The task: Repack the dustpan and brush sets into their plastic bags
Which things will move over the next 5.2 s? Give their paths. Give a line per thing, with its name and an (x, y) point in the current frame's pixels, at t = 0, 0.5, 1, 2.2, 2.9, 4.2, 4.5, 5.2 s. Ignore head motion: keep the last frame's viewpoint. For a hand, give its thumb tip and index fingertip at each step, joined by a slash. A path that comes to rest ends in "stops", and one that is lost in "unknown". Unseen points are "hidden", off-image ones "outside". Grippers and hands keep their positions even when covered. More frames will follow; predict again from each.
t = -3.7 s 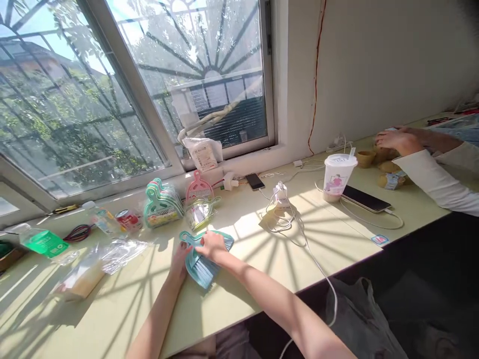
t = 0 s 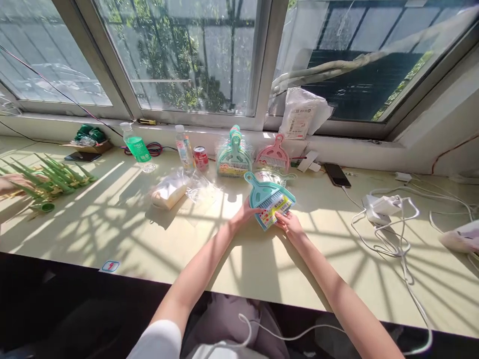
teal dustpan and brush set: (268, 199) (271, 202) (260, 210) hidden (260, 214) (263, 208) (268, 200) (271, 196)
colorful paper label card: (274, 210) (277, 210) (268, 215) hidden (266, 218) (269, 214) (274, 209) (275, 213)
clear plastic bag: (204, 191) (218, 203) (219, 196) (227, 198) (228, 200) (248, 190) (257, 184) (270, 190)
left hand: (267, 206)/(263, 198) (217, 195)/(212, 192) (229, 208)/(226, 209) (248, 204)/(247, 205) (245, 203)/(246, 209) (250, 200)/(245, 191) (243, 192)/(244, 188) (270, 209)/(266, 197)

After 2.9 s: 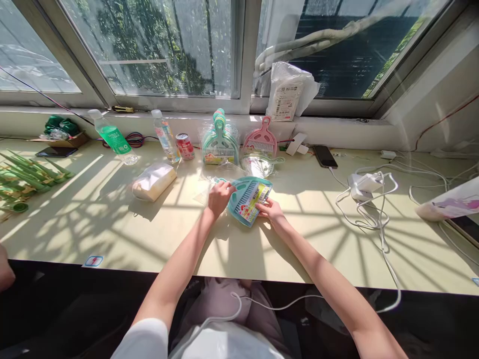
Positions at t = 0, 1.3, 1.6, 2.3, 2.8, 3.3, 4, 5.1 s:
teal dustpan and brush set: (247, 198) (250, 192) (254, 184) (257, 179) (267, 179) (267, 180) (261, 182) (249, 177)
colorful paper label card: (254, 201) (256, 198) (261, 192) (262, 196) (272, 190) (271, 191) (265, 191) (246, 184)
clear plastic bag: (214, 186) (232, 175) (243, 168) (255, 173) (265, 174) (266, 177) (262, 178) (252, 179)
left hand: (233, 189)/(234, 194) (237, 185)/(231, 176) (230, 178)/(231, 173) (256, 192)/(252, 181) (266, 201)/(261, 187) (261, 197)/(243, 180) (254, 194)/(241, 179) (237, 172)/(241, 171)
right hand: (251, 204)/(255, 199) (251, 199)/(256, 196) (257, 195)/(262, 194) (259, 195)/(263, 193) (267, 193)/(271, 193) (264, 193)/(269, 192) (263, 194)/(265, 191) (255, 185)/(261, 179)

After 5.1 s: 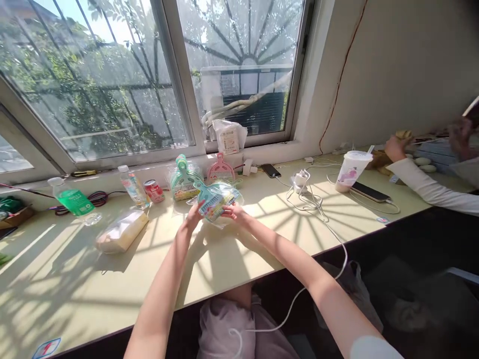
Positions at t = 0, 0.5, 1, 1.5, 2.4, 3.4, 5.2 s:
teal dustpan and brush set: (215, 199) (216, 198) (211, 195) (212, 192) (205, 197) (222, 198) (187, 188)
colorful paper label card: (215, 206) (218, 209) (216, 206) (218, 203) (210, 207) (223, 204) (188, 199)
clear plastic bag: (218, 200) (216, 200) (213, 198) (214, 195) (208, 199) (222, 200) (187, 190)
left hand: (205, 199)/(208, 198) (207, 201)/(210, 200) (202, 201)/(203, 202) (207, 202)/(204, 197) (199, 204)/(197, 203) (213, 219)/(212, 202) (193, 210)/(194, 205)
right hand: (221, 204)/(225, 198) (221, 207)/(223, 203) (216, 209)/(215, 205) (214, 208)/(217, 205) (230, 203)/(228, 200) (233, 201)/(237, 198) (238, 187)/(238, 185)

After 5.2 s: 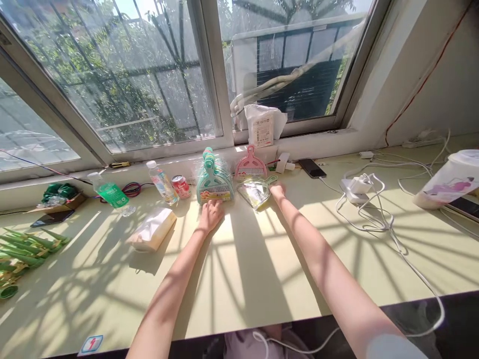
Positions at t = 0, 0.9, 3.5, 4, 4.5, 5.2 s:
lime green dustpan: (256, 192) (276, 208) (254, 215) (264, 219) (255, 220) (257, 220)
lime green hand brush: (257, 191) (276, 205) (254, 215) (260, 221) (275, 221) (296, 222)
colorful paper label card: (254, 196) (283, 223) (281, 215) (337, 205) stops
clear plastic bag: (254, 193) (279, 213) (197, 228) stops
left hand: (220, 209)/(221, 203) (219, 193)/(212, 186) (246, 209)/(249, 208) (252, 212)/(257, 214) (237, 213)/(237, 220) (237, 215)/(238, 228)
right hand: (271, 186)/(271, 183) (284, 191)/(283, 191) (286, 199)/(283, 204) (261, 211)/(261, 213) unknown

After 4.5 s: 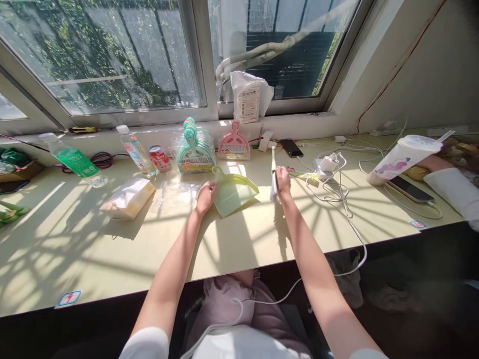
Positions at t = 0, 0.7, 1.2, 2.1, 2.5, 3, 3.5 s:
lime green dustpan: (233, 192) (235, 193) (239, 194) (239, 197) (240, 199) (252, 195) (248, 193)
lime green hand brush: (252, 194) (270, 195) (275, 186) (273, 184) (276, 185) (256, 184) (249, 191)
left hand: (216, 186)/(216, 193) (216, 188)/(216, 200) (221, 188)/(222, 191) (208, 178)/(213, 190) (222, 189)/(217, 199) (234, 193)/(235, 193) (228, 194)/(236, 191)

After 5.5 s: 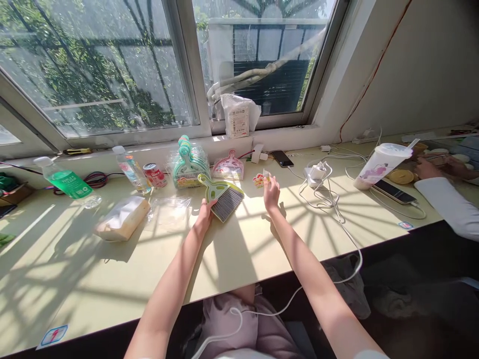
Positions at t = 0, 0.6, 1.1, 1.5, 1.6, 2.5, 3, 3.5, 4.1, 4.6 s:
lime green dustpan: (223, 197) (226, 194) (228, 193) (235, 190) (235, 189) (239, 200) (231, 202) (231, 199) (232, 190) (235, 188)
lime green hand brush: (224, 197) (226, 193) (227, 192) (234, 189) (235, 188) (239, 200) (229, 202) (230, 199) (231, 191) (235, 189)
colorful paper label card: (262, 179) (231, 194) (232, 198) (238, 196) (239, 192) (244, 205) (229, 208) (227, 206) (228, 199) (233, 198)
clear plastic bag: (171, 211) (171, 211) (171, 211) (171, 211) (182, 211) (193, 206) (189, 205) (197, 195) (202, 183) (212, 184)
left hand: (219, 196)/(214, 196) (227, 201)/(221, 193) (225, 198)/(222, 193) (198, 198)/(197, 193) (201, 210)/(205, 210) (201, 205)/(205, 205) (208, 199)/(211, 196) (214, 200)/(215, 193) (211, 189)/(203, 185) unknown
right hand: (261, 179)/(260, 175) (228, 200)/(233, 191) (232, 197)/(234, 194) (239, 194)/(242, 191) (240, 194)/(245, 190) (246, 200)/(248, 195) (233, 202)/(240, 198) (231, 201)/(238, 198) (233, 195)/(241, 195) (237, 194)/(244, 197)

